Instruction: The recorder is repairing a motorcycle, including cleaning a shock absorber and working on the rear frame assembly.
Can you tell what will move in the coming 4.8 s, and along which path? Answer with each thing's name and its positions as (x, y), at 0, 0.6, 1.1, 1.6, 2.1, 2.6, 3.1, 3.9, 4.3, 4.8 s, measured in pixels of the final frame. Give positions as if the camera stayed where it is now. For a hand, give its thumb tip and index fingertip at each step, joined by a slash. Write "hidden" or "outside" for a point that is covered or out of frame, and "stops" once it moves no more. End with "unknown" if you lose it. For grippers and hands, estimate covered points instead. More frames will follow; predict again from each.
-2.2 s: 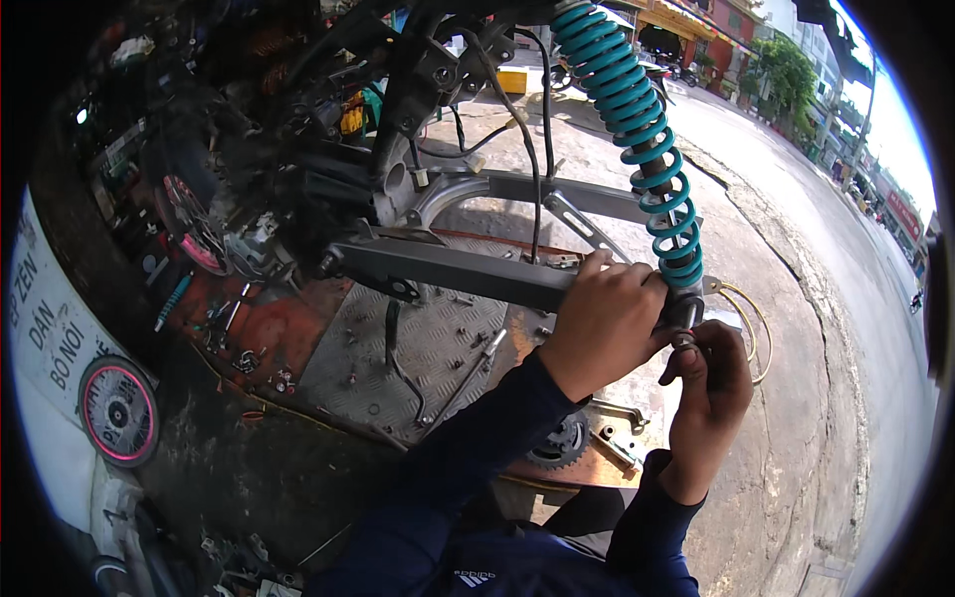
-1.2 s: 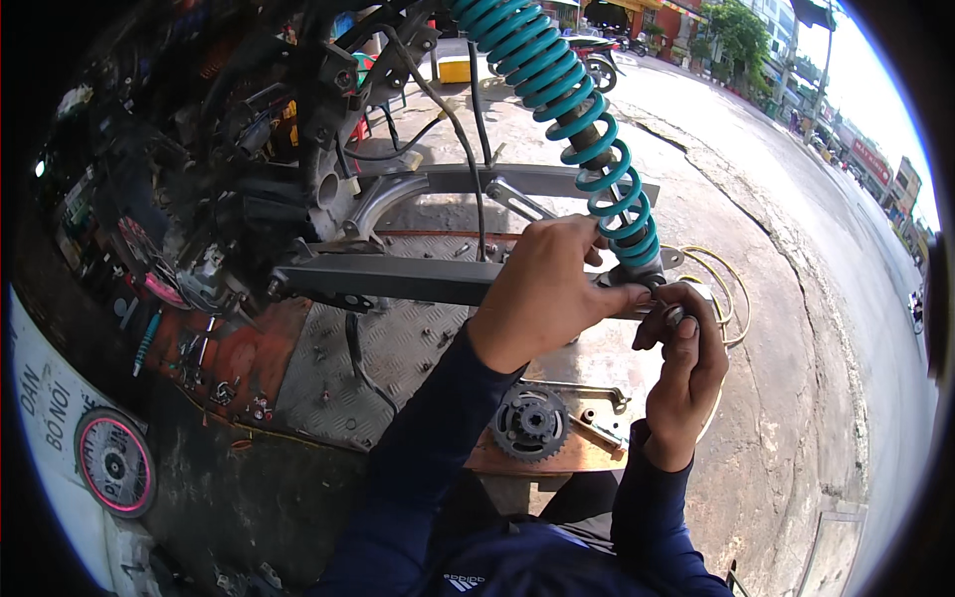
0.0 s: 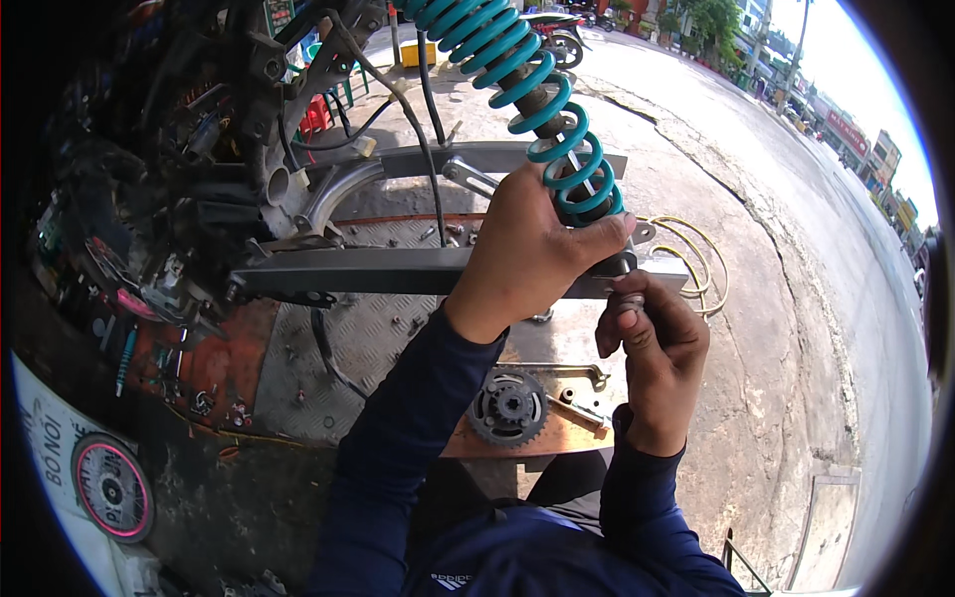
teal coil-spring shock absorber: (534, 99) (534, 98) (534, 91) (539, 94) (521, 81) (531, 82) (531, 78) (535, 99) (546, 116) (546, 116)
chrome cap nut with red washer: (628, 303) (621, 267) (622, 260) (620, 264) (619, 261) (619, 258) (621, 257) (621, 259) (622, 269) (622, 269)
left hand: (627, 225)/(603, 204) (626, 226)/(601, 190) (628, 223)/(601, 190) (627, 227)/(601, 202) (640, 202)/(598, 194) (635, 149)/(619, 167) (629, 156)/(619, 171) (611, 109)/(615, 133) (431, 408)/(431, 401) (402, 422)/(392, 413)
right hand: (614, 308)/(611, 280) (608, 277)/(631, 271) (602, 266)/(630, 275) (615, 274)/(627, 275) (644, 279)/(649, 264) (622, 275)/(640, 288) (621, 273)/(635, 283) (612, 261)/(627, 288) (606, 397)/(624, 408) (596, 389)/(603, 406)

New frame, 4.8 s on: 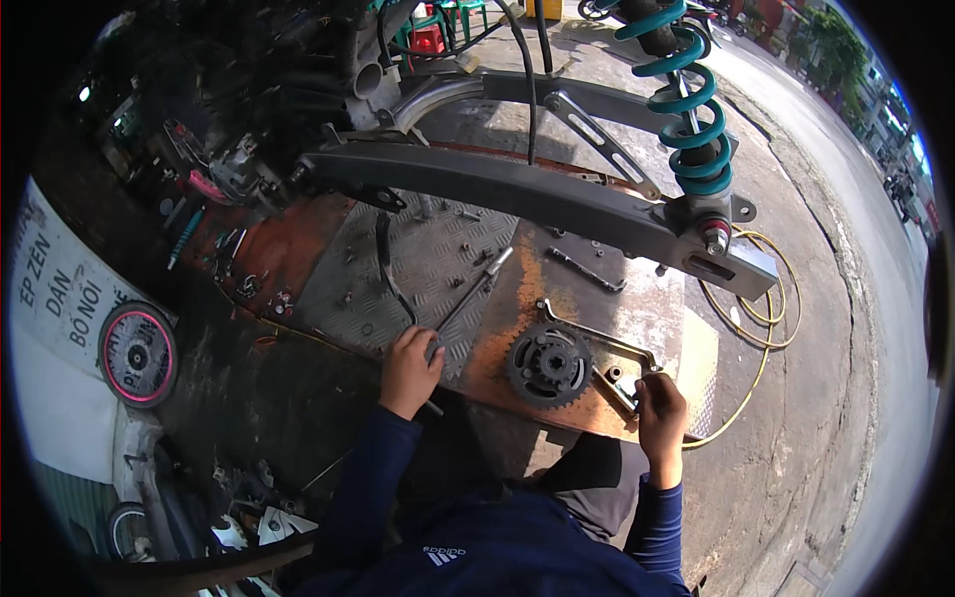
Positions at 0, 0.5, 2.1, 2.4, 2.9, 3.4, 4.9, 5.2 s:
left hand: (440, 348)/(433, 337) (481, 288)/(470, 281) (566, 206)/(563, 203) (544, 203)/(539, 204) (541, 198)/(536, 194) (542, 194)/(539, 181) (671, 239)/(714, 201) (692, 246)/(727, 198)
right hand: (644, 377)/(644, 398) (558, 438)/(568, 431) (690, 232)/(721, 240) (682, 237)/(719, 249) (683, 234)/(716, 258) (680, 244)/(716, 249) (706, 290)/(719, 270) (713, 283)/(720, 274)

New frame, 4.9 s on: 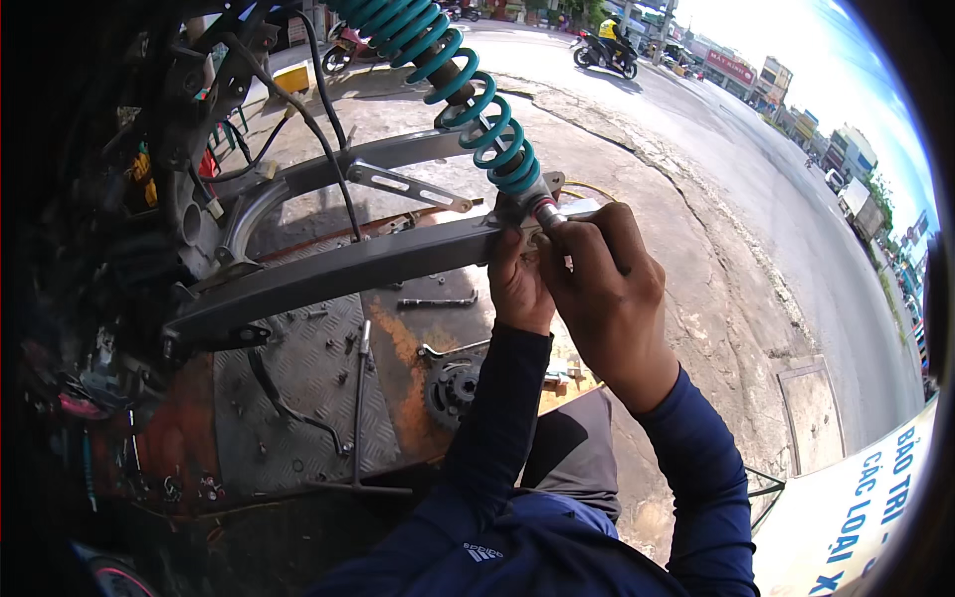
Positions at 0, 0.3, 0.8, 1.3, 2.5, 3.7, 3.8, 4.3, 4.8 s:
short steel socket: (552, 221) (558, 220) (559, 210) (502, 358) (401, 423) stops
left hand: (506, 234)/(522, 185) (527, 230)/(532, 177) (528, 225)/(534, 170) (475, 365)/(491, 344) (236, 406)/(231, 404) (314, 428)/(312, 420) (311, 428)/(312, 421) (300, 428)/(301, 428) (320, 434)/(315, 427)
right hand: (558, 253)/(561, 234) (560, 246)/(563, 236) (560, 212)/(573, 216) (497, 368)/(487, 345) (596, 187)/(573, 192) (331, 435)/(321, 418) (328, 432)/(323, 422) (320, 428)/(310, 419) (325, 421)/(315, 416)

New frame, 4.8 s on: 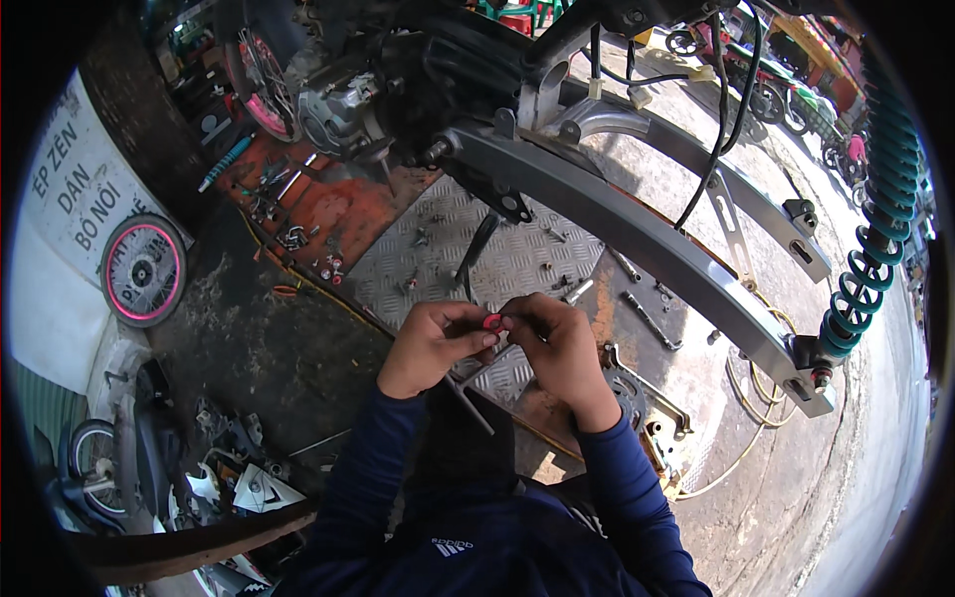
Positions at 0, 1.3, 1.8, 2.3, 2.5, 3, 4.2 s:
red washer: (491, 321) hidden (446, 149) (447, 148) (444, 147) hidden (439, 140)
left hand: (495, 336)/(494, 326) (427, 183)/(423, 157) (456, 161)/(438, 145) (455, 153)/(431, 141) (454, 155)/(429, 136) (444, 141)/(439, 139) (431, 138)/(425, 143)
right hand: (509, 331)/(505, 320) (441, 163)/(452, 160) (493, 198)/(500, 196) (571, 333)/(576, 323) (600, 361)/(604, 351) (610, 389)/(614, 383) (485, 354)/(494, 348)

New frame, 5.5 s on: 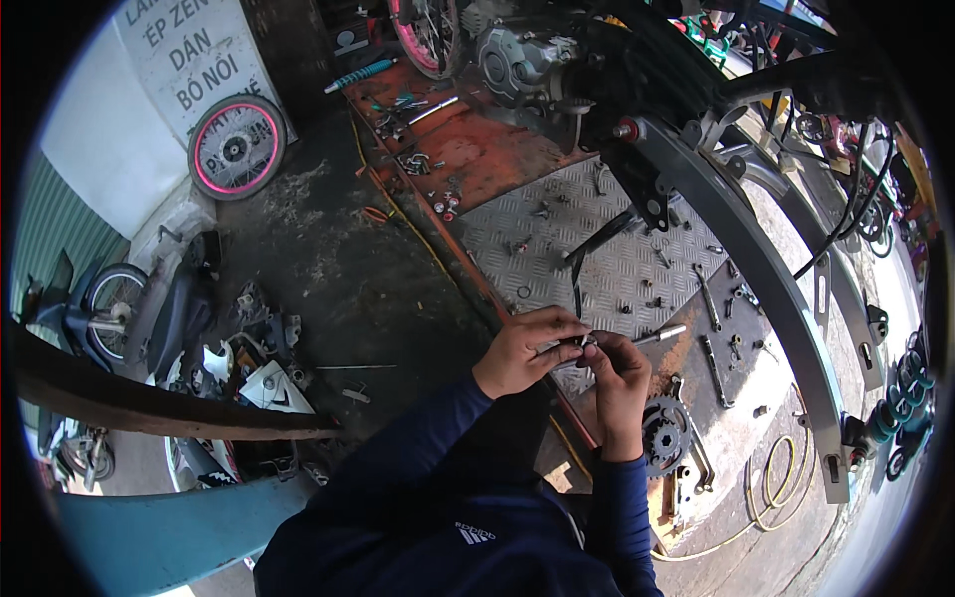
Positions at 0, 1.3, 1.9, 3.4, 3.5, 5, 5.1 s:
chrome cap nut: (586, 342) (374, 148) (203, 80) (321, 9) (328, 8) hidden hidden
grey rag: hidden hidden hidden (399, 71) (399, 71) (149, 14) (149, 15)
left hand: (580, 356)/(588, 328) (363, 142)/(373, 152) (203, 74)/(204, 84) (317, 10)/(324, 10) (325, 8)/(330, 8) (167, 1)/outside (166, 3)/(169, 0)
right hand: (589, 345)/(589, 338) (495, 38)/(476, 128) (320, 65)/(332, 99) (376, 80)/(383, 82) (377, 80)/(382, 82) (162, 3)/(158, 4) (162, 4)/(158, 5)

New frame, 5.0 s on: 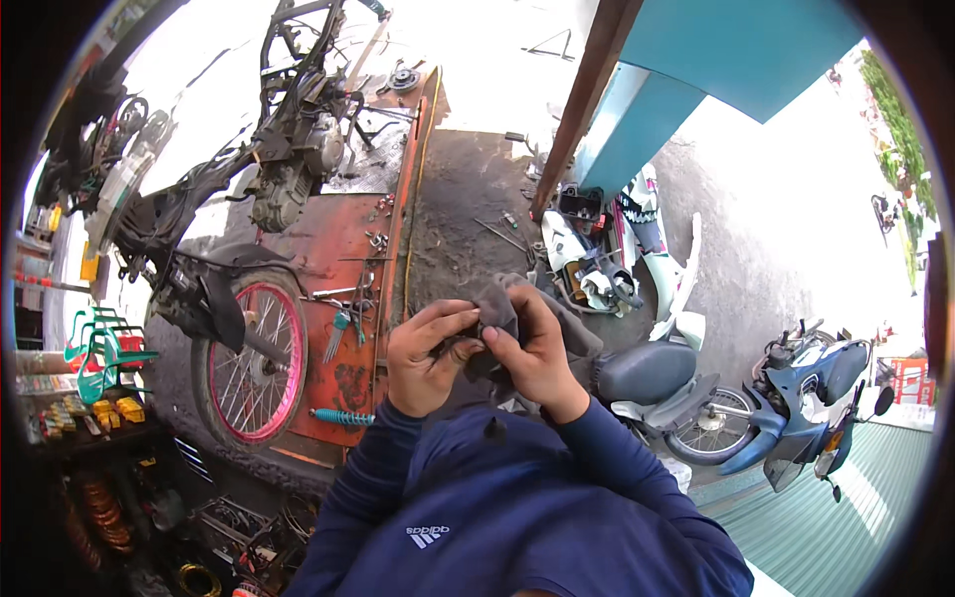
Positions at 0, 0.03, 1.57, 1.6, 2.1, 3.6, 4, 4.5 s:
grey rag: (515, 321) (511, 309) (390, 47) (390, 46) (368, 40) (353, 26) (363, 44) (346, 33)
left hand: (477, 339)/(467, 308) (479, 328)/(468, 297) (380, 40)/(387, 60) (377, 35)/(387, 55) (341, 58)/(360, 61) (360, 3)/(361, 9) (380, 42)/(368, 46) (364, 19)/(359, 28)
right hand: (486, 329)/(490, 304) (484, 312)/(488, 289) (399, 31)/(399, 41) (400, 32)/(400, 42) (375, 10)/(379, 21) (365, 17)/(368, 26) (357, 13)/(372, 20) (350, 15)/(356, 16)

